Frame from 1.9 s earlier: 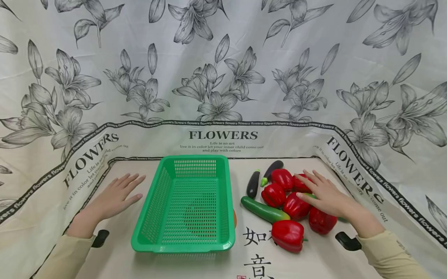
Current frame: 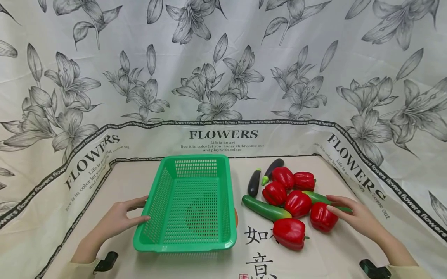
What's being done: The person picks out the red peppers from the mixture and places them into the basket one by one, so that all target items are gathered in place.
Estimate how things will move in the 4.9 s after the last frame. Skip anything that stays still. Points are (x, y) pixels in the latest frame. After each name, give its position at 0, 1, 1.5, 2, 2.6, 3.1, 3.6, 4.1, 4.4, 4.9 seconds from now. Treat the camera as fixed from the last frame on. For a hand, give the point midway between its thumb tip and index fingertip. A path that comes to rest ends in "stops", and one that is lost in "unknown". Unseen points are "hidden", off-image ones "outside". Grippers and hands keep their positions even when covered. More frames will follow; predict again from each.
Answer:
red bell pepper: (323, 217) (324, 216) (323, 216) (322, 218) (321, 218) (320, 218) (322, 213) (322, 205) (319, 200) (312, 192)
right hand: (333, 201) (332, 209) (333, 210) (332, 210) (331, 211) (330, 211) (331, 206) (329, 198) (326, 193) (317, 186)

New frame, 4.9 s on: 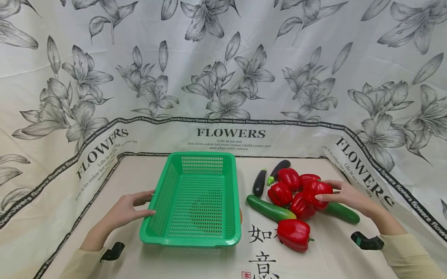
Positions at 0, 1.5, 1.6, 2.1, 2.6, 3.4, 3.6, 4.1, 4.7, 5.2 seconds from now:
red bell pepper: (318, 195) (284, 175) (282, 173) (272, 167) (262, 163) (245, 160) (240, 160) (230, 160) (219, 161) (211, 163)
right hand: (324, 188) (291, 169) (290, 167) (279, 161) (269, 158) (250, 156) (246, 156) (236, 156) (225, 158) (217, 160)

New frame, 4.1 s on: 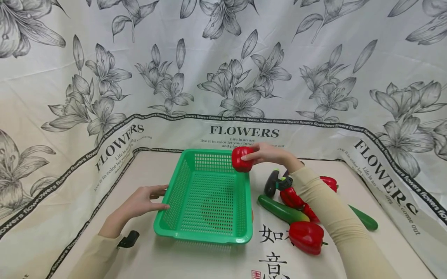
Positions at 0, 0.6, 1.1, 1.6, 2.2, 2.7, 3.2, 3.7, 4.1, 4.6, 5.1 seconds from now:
red bell pepper: (243, 159) (232, 159) (223, 161) (217, 165) (209, 168) (203, 171) (202, 172) (199, 173) stops
right hand: (249, 155) (238, 156) (230, 158) (223, 162) (215, 166) (210, 169) (208, 169) (206, 169) (205, 170) stops

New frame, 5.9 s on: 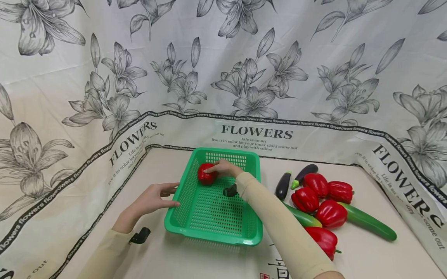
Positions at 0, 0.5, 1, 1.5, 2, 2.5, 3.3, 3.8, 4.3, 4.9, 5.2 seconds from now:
right hand: (215, 170) (217, 169) (222, 167) (230, 165) (237, 164) (244, 167) (265, 173) (284, 180) (302, 187) (323, 201) (332, 210)

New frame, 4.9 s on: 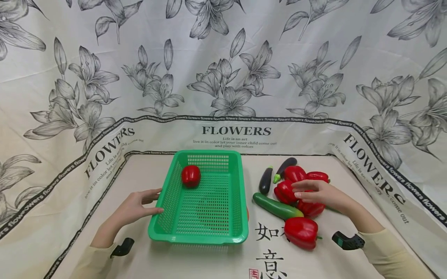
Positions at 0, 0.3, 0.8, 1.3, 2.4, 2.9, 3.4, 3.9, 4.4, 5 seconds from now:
right hand: (301, 191) (310, 198) (318, 209) (321, 219) (312, 226) (310, 225) (309, 226) (307, 226) (306, 228) (312, 225)

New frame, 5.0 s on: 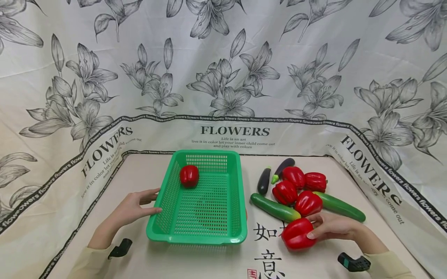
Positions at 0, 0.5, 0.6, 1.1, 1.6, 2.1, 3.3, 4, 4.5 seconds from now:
large red bell pepper: (299, 234) (301, 228) (301, 226) (300, 216) (295, 206) (287, 195) (262, 179) (245, 171) (231, 169)
right hand: (311, 225) (312, 221) (312, 219) (311, 208) (307, 196) (299, 186) (270, 172) (252, 163) (238, 162)

